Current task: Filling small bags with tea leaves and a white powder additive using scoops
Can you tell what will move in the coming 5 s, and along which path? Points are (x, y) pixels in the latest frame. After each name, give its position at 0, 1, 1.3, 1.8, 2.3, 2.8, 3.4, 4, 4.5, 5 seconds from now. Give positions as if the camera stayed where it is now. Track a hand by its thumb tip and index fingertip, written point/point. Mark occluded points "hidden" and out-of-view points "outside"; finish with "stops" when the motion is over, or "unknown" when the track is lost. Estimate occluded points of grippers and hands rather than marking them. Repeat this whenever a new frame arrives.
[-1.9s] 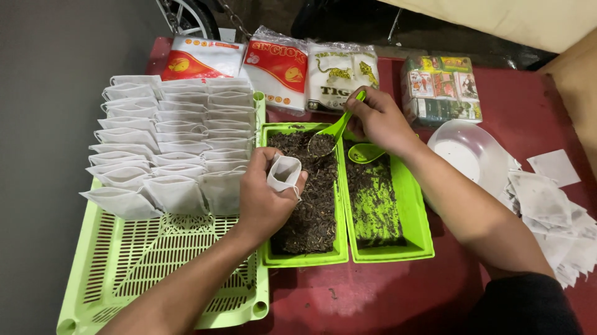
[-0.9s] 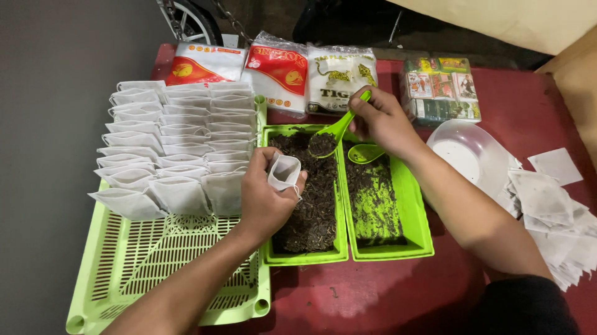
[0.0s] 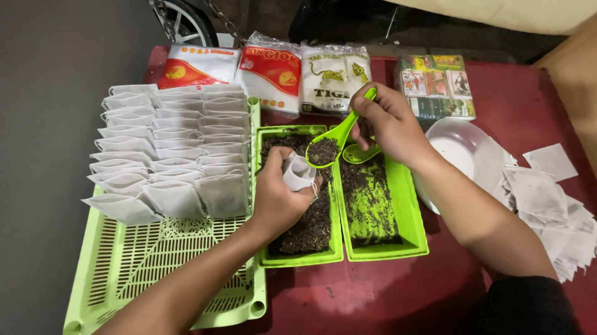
green plastic scoop: (339, 136) (321, 148) (318, 150) (316, 146) (316, 144) (313, 150) (318, 152) (334, 143) (324, 155) (313, 134)
left hand: (318, 178)/(298, 160) (315, 184)/(293, 157) (313, 180)/(291, 161) (314, 177)/(283, 152) (310, 173)/(284, 150) (312, 177)/(282, 159) (314, 176)/(288, 156) (306, 177)/(286, 160) (308, 181)/(290, 161) (312, 184)/(292, 163)
right hand: (358, 102)/(351, 110) (341, 117)/(332, 127) (336, 120)/(328, 128) (332, 124)/(326, 127) (334, 116)/(328, 123) (331, 123)/(324, 129) (335, 143)/(325, 136) (344, 132)/(351, 132) (330, 142)/(338, 143) (320, 135)/(319, 128)

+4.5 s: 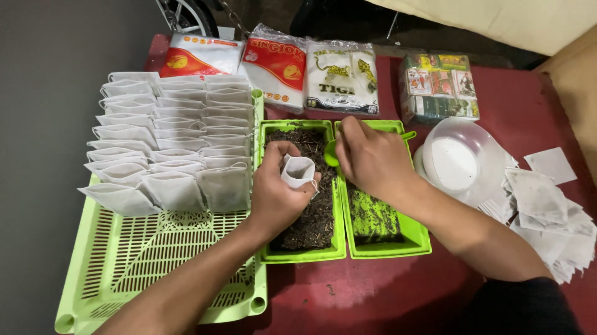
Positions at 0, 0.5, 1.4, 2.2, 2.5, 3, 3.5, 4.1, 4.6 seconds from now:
green plastic scoop: (333, 152) (319, 131) (321, 135) (327, 132) (332, 130) (339, 126) (352, 130) (344, 138) (336, 146)
right hand: (340, 138)/(347, 140) (328, 131)/(328, 124) (329, 116)/(328, 121) (337, 108)/(334, 113) (344, 102)/(341, 109) (357, 96)/(353, 103) (371, 97)/(364, 103) (364, 106)/(354, 115) (353, 117)/(345, 124)

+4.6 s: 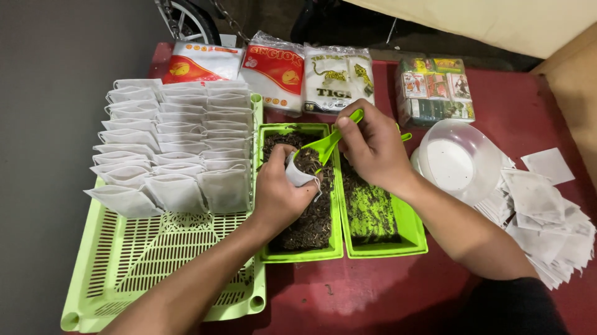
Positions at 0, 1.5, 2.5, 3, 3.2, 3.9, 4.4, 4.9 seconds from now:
green plastic scoop: (326, 145) (334, 150) (336, 136) (323, 141) (297, 146) stops
white drawstring tea bag: (298, 172) (307, 177) (302, 174) (300, 174) (301, 174) (312, 175) (325, 173) (319, 157)
left hand: (319, 177)/(299, 157) (327, 180)/(309, 161) (321, 176)/(303, 160) (319, 174)/(299, 160) (320, 176)/(299, 160) (329, 189)/(307, 160) (329, 197)/(324, 170) (326, 185)/(321, 165)
right hand: (345, 118)/(338, 125) (362, 126)/(353, 134) (367, 123)/(358, 122) (342, 134)/(337, 123) (340, 145)/(342, 119) (333, 177)/(324, 177) (352, 154)/(343, 150) (341, 171)/(335, 161)

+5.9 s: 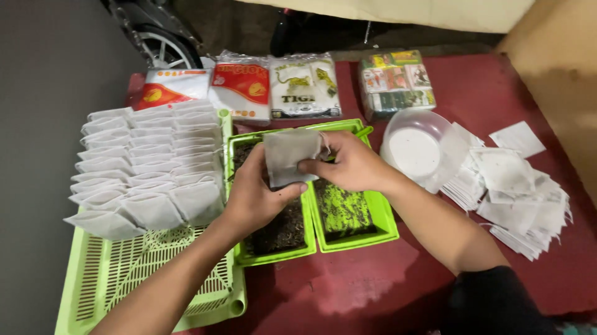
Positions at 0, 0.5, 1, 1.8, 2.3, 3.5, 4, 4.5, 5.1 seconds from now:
white drawstring tea bag: (293, 156) (379, 150) (409, 164) (423, 161) (423, 155) (436, 121) (425, 122) (443, 107) (443, 110)
left hand: (303, 183)/(284, 152) (392, 174)/(377, 154) (423, 181)/(411, 169) (431, 174)/(421, 160) (427, 169)/(421, 157) (436, 143)/(422, 127) (418, 142)/(417, 109) (443, 143)/(438, 143) (437, 145)/(431, 148)
right hand: (299, 164)/(296, 157) (393, 153)/(391, 148) (459, 194)/(457, 191) (444, 214)/(425, 200) (464, 197)/(457, 183) (451, 125)/(455, 125) (442, 125)/(444, 124) (455, 127)/(445, 121) (440, 138)/(436, 129)

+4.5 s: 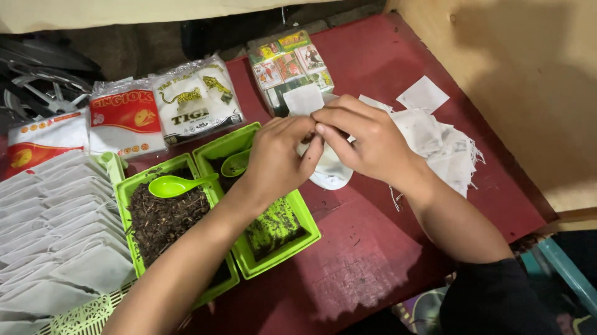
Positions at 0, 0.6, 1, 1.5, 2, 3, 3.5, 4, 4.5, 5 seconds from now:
white drawstring tea bag: (304, 102) (302, 106) (302, 105) (303, 108) (306, 110) (266, 155) (145, 243) (84, 279) (79, 277) (92, 279)
left hand: (321, 137)/(317, 138) (311, 143)/(306, 149) (312, 139)/(306, 149) (304, 129)/(295, 134) (295, 115)/(297, 115) (278, 174)/(269, 152) (138, 284)/(147, 251) (98, 301)/(92, 294) (92, 302)/(81, 293) (87, 303)/(81, 310)
right hand: (318, 122)/(306, 118) (307, 138)/(299, 129) (307, 135)/(296, 124) (326, 120)/(331, 120) (317, 107)/(312, 93) (272, 148)/(263, 144) (134, 259)/(97, 217) (77, 309)/(42, 277) (85, 301)/(89, 286) (86, 294)/(93, 282)

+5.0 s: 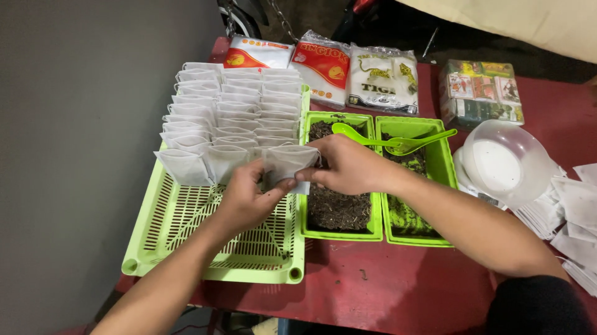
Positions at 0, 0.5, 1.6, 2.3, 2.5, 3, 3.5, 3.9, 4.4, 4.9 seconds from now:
white drawstring tea bag: (290, 167) (291, 172) (273, 178) (273, 178) (270, 176) (270, 176) (270, 176) (270, 176) (270, 176) hidden
left hand: (295, 181)/(284, 184) (295, 189)/(287, 179) (260, 172)/(261, 167) (254, 166)/(257, 158) (262, 165)/(257, 155) (353, 176)/(335, 178) (479, 188)/(480, 174) (532, 188)/(536, 178) (568, 201)/(587, 182) (560, 222)/(567, 210)
right hand: (300, 174)/(297, 169) (299, 183)/(296, 186) (287, 165)/(285, 163) (295, 165)/(293, 165) (294, 163)/(285, 156) (353, 180)/(347, 169) (477, 178)/(477, 150) (547, 179)/(543, 157) outside (574, 221)/(573, 202)

